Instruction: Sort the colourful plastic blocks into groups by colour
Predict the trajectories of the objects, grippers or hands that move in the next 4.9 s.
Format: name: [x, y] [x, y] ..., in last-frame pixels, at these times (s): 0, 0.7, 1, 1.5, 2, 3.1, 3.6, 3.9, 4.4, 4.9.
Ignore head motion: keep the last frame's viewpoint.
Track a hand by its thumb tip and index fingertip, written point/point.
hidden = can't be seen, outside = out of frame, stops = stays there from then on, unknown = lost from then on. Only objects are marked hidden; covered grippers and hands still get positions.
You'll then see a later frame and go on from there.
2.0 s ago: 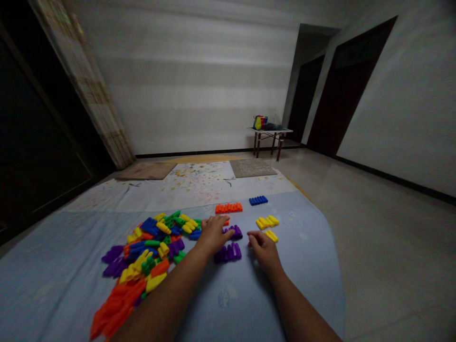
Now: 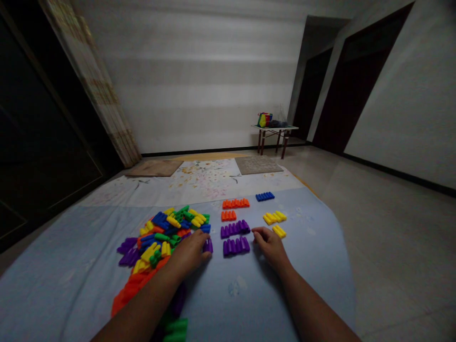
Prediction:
purple two-peg block: [208, 246] [221, 230] stops
blue two-peg block: [205, 229] [206, 228] [206, 228] [207, 228] [204, 242] [212, 256] [212, 256] [214, 261] [202, 268] [202, 268]
left hand: [209, 254]/[211, 241] [223, 236]/[224, 228] [221, 235]/[222, 223] [206, 232]/[210, 227] [208, 245]/[209, 232] [211, 264]/[214, 251] [210, 265]/[213, 254] [212, 270]/[215, 259] [211, 270]/[211, 251] [196, 222]/[198, 219]
right hand: [255, 232]/[251, 232] [254, 231]/[251, 231] [255, 229]/[252, 230] [254, 230]/[251, 230] [254, 232]/[251, 231] [254, 232]/[251, 231] [253, 233]/[250, 232] [253, 232]/[250, 232] [245, 241]/[241, 236] [211, 286]/[202, 285]

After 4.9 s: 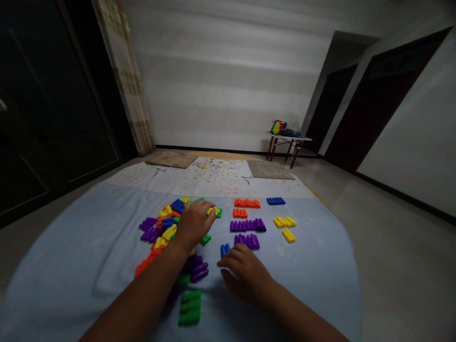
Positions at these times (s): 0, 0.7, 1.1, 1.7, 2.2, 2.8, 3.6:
green three-peg block: [190, 308] [190, 308] [190, 308] [190, 308] [190, 308] [190, 308] [232, 267]
left hand: [215, 211]/[216, 209] [146, 229]/[151, 225] [140, 231]/[145, 227] [142, 229]/[145, 226] [166, 229]/[170, 225] [153, 211]/[156, 209] [148, 223]/[150, 222]
right hand: [225, 270]/[218, 267] outside/[133, 326] [170, 260]/[167, 250] [169, 250]/[169, 235] [223, 262]/[221, 247] [207, 265]/[204, 245] [237, 279]/[235, 266]

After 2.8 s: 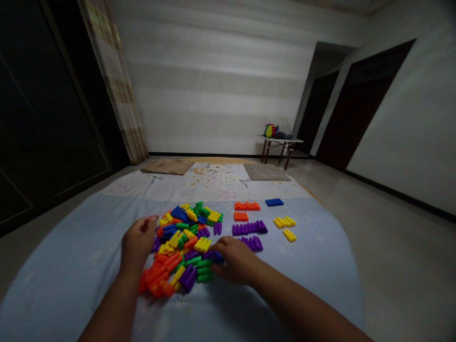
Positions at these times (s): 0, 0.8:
green three-peg block: [204, 271] [237, 268]
left hand: [156, 219]/[158, 218] [150, 232]/[151, 232]
right hand: [214, 270]/[209, 251] [244, 283]/[241, 269]

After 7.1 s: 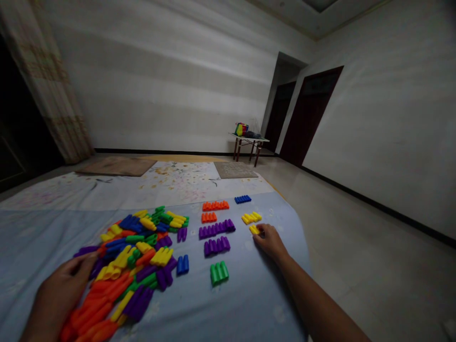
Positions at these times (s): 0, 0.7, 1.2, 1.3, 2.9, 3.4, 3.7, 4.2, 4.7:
blue two-peg block: [182, 265] [182, 268] [227, 239] [237, 235] [232, 200] stops
purple two-peg block: [182, 234] [182, 234] [182, 234] [182, 234] [182, 234] [182, 234] [182, 234] [180, 239] [180, 245]
right hand: [256, 234]/[257, 228] [178, 281]/[174, 262] [227, 245]/[221, 231] [237, 243]/[231, 230] [233, 203]/[234, 201] [234, 204]/[235, 201] [221, 203]/[221, 201] [185, 239]/[175, 238] [184, 249]/[182, 243]

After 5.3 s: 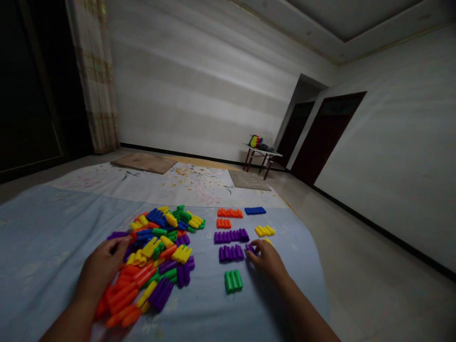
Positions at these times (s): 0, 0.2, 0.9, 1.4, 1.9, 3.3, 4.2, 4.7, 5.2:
purple two-peg block: [250, 249] [251, 251] [244, 233] [239, 231] [241, 232] stops
yellow three-peg block: [182, 254] [182, 254] [182, 254] [182, 254] [182, 254] [206, 245] [258, 255] [278, 241] [276, 241]
right hand: [249, 251]/[250, 245] [250, 252]/[250, 246] [246, 239]/[242, 227] [240, 237]/[235, 227] [240, 234]/[236, 226] [210, 254]/[207, 238] [256, 261]/[255, 248] [279, 245]/[274, 235] [270, 247]/[268, 238]

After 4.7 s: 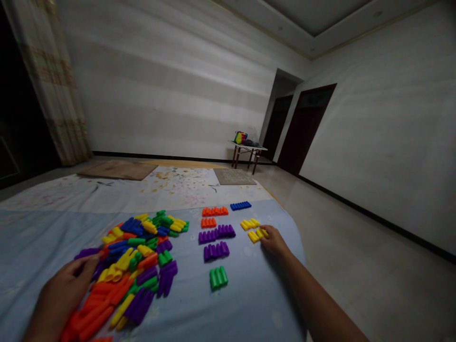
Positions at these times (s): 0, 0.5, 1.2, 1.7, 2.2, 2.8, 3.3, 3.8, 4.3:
purple three-peg block: [140, 306] [140, 306] [140, 306] [141, 312] [164, 314] [238, 244] [234, 247] [232, 248] [229, 250]
right hand: [264, 237]/[259, 228] [255, 240]/[253, 231] [196, 273]/[188, 263] [135, 335]/[140, 295] [162, 339]/[157, 301] [239, 250]/[232, 235] [241, 252]/[234, 239] [215, 255]/[208, 247] [166, 294]/[160, 275]

